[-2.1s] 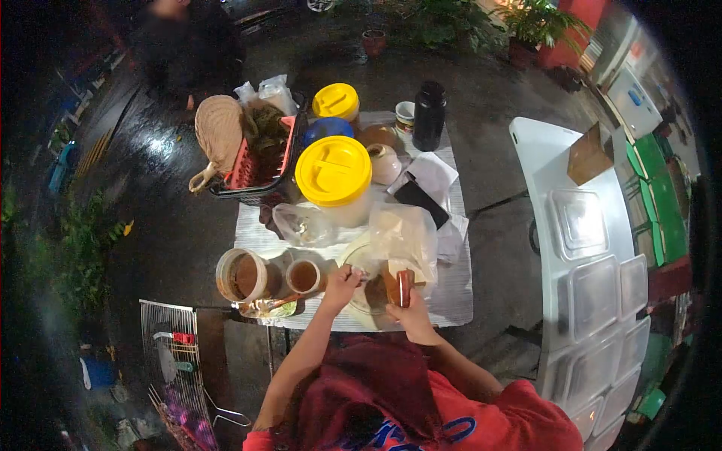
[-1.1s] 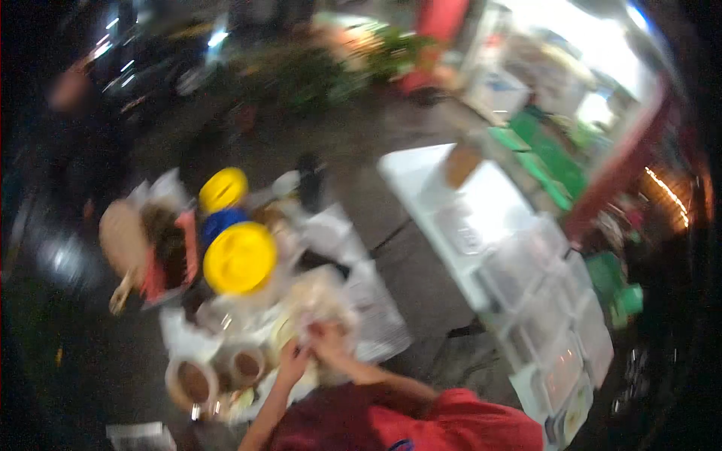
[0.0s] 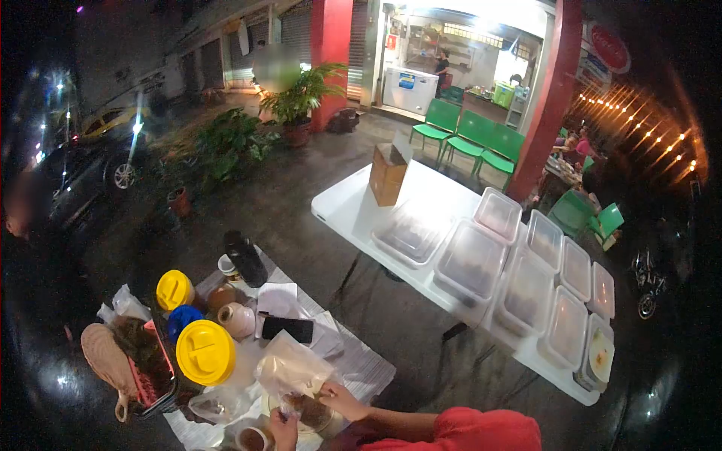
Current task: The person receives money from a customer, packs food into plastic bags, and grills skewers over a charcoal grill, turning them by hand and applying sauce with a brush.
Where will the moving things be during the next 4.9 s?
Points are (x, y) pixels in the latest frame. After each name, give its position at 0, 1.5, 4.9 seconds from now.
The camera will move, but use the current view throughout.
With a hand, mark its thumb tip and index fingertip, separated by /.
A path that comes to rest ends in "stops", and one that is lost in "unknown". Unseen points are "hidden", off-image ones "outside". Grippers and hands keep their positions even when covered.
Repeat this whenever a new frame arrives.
left hand: (292, 416)/(286, 413) outside unknown
right hand: (320, 399)/(316, 388) outside unknown

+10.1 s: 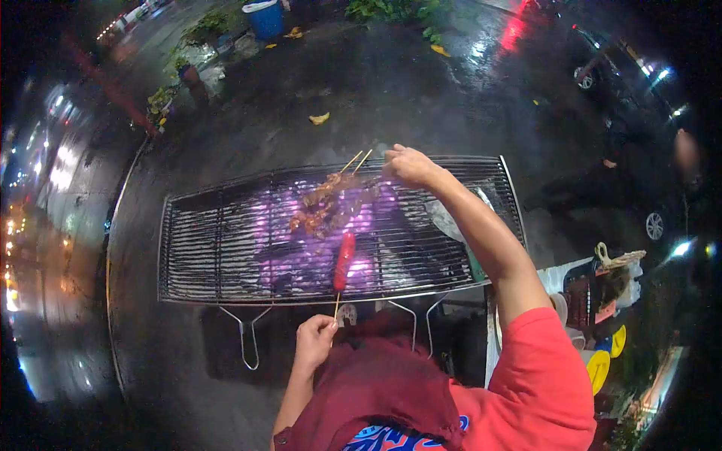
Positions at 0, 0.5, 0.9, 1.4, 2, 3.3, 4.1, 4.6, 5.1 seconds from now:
clear plastic food bag: (534, 409) (534, 409) (534, 409) (534, 409) (539, 411) (543, 417) (547, 418) (550, 422) (544, 414)
dark grilled meat skewers: (355, 203) (377, 226) (386, 254) (531, 385) outside (512, 431) (520, 428) (526, 425) hidden
left hand: (335, 325)/(336, 325) (360, 322)/(360, 313) (355, 316)/(358, 312) (404, 351)/(403, 334) (528, 435)/(537, 434) (541, 431)/(544, 440) (537, 433)/(541, 438) (541, 431)/(560, 428) (430, 386)/(438, 378)
right hand: (392, 177)/(390, 174) (399, 280)/(400, 277) (384, 313)/(387, 308) (503, 425)/(508, 421) outside (486, 450)/outside (520, 432)/(517, 429) (523, 432)/(519, 431) (502, 426)/(498, 429)

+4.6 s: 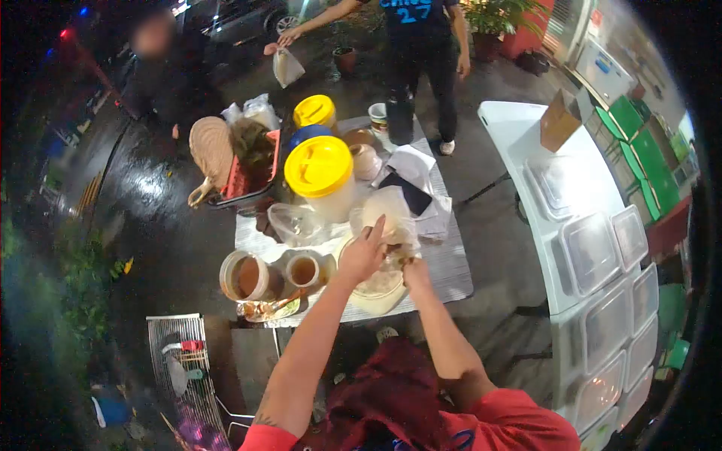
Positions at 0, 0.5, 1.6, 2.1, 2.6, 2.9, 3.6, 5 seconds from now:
clear plastic food bag: (384, 223) (358, 251) (358, 251) (358, 251) (358, 251) hidden hidden hidden
red hot dog skewer: hidden hidden (201, 440) (199, 438) (200, 445) (199, 444) outside outside
left hand: (380, 253)/(379, 217) (313, 400)/(308, 389) outside outside outside (229, 441)/(233, 441) outside outside
right hand: (404, 256)/(401, 264) (389, 294)/(399, 292) (235, 449)/(238, 445) (233, 444)/(236, 440) (228, 440)/(229, 434) (172, 418)/(166, 419) (182, 409)/(180, 407) (228, 446)/(226, 440)

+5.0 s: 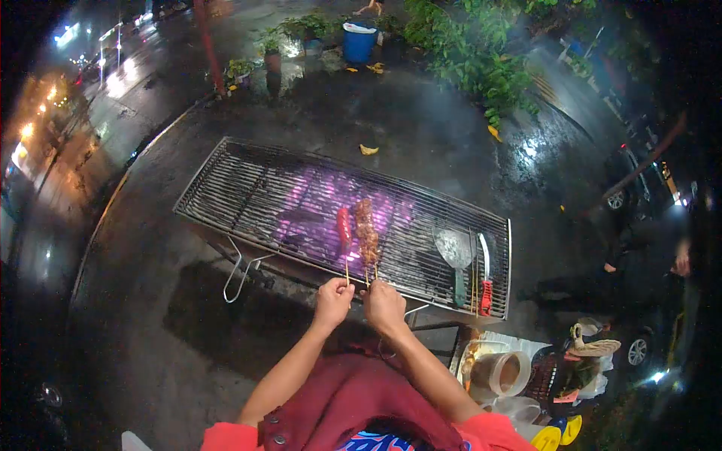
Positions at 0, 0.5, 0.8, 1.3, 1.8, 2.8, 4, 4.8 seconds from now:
left hand: (353, 286)/(351, 286) (348, 286)/(344, 286) (343, 285)/(342, 285) (273, 340)/(276, 341) (264, 366)/(264, 368) outside/(378, 438) (353, 282)/(345, 286) (345, 297)/(345, 301)
right hand: (366, 292)/(375, 294) (364, 288)/(367, 291) (368, 288)/(375, 290) (379, 286)/(380, 289) (385, 295)/(387, 290) outside/(377, 439) (340, 360)/(346, 346) (347, 340)/(353, 327)

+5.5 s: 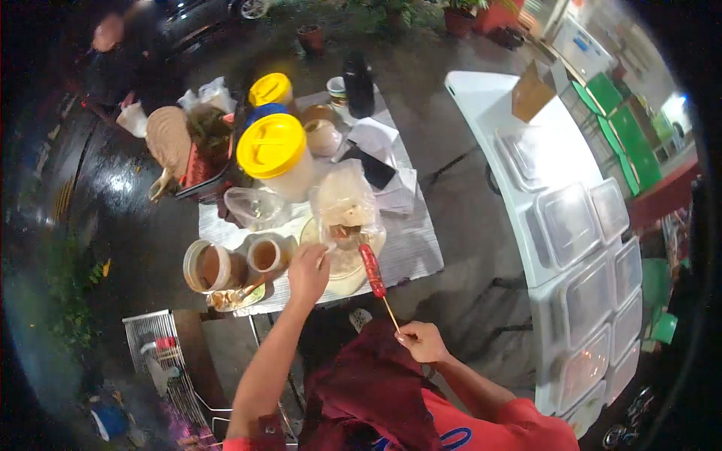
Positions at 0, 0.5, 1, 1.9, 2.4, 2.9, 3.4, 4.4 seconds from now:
red hot dog skewer: (371, 269) (355, 235) hidden hidden hidden hidden hidden hidden
orange-handled basting brush: (245, 292) (245, 292) (245, 292) (245, 292) (245, 292) (245, 292) (236, 282) (214, 256)
left hand: (325, 257)/(324, 248) (350, 214)/(350, 210) (303, 262)/(298, 247) (215, 447)/(220, 446) outside/(222, 450) (219, 447)/(221, 443) (292, 440)/(296, 441) (304, 425)/(306, 425)
right hand: (397, 337)/(399, 333) (370, 290)/(370, 289) (364, 295)/(367, 293) (209, 443)/(209, 437) (218, 443)/(219, 439) (214, 447)/(216, 441) (258, 281)/(262, 282) (206, 260)/(211, 259)

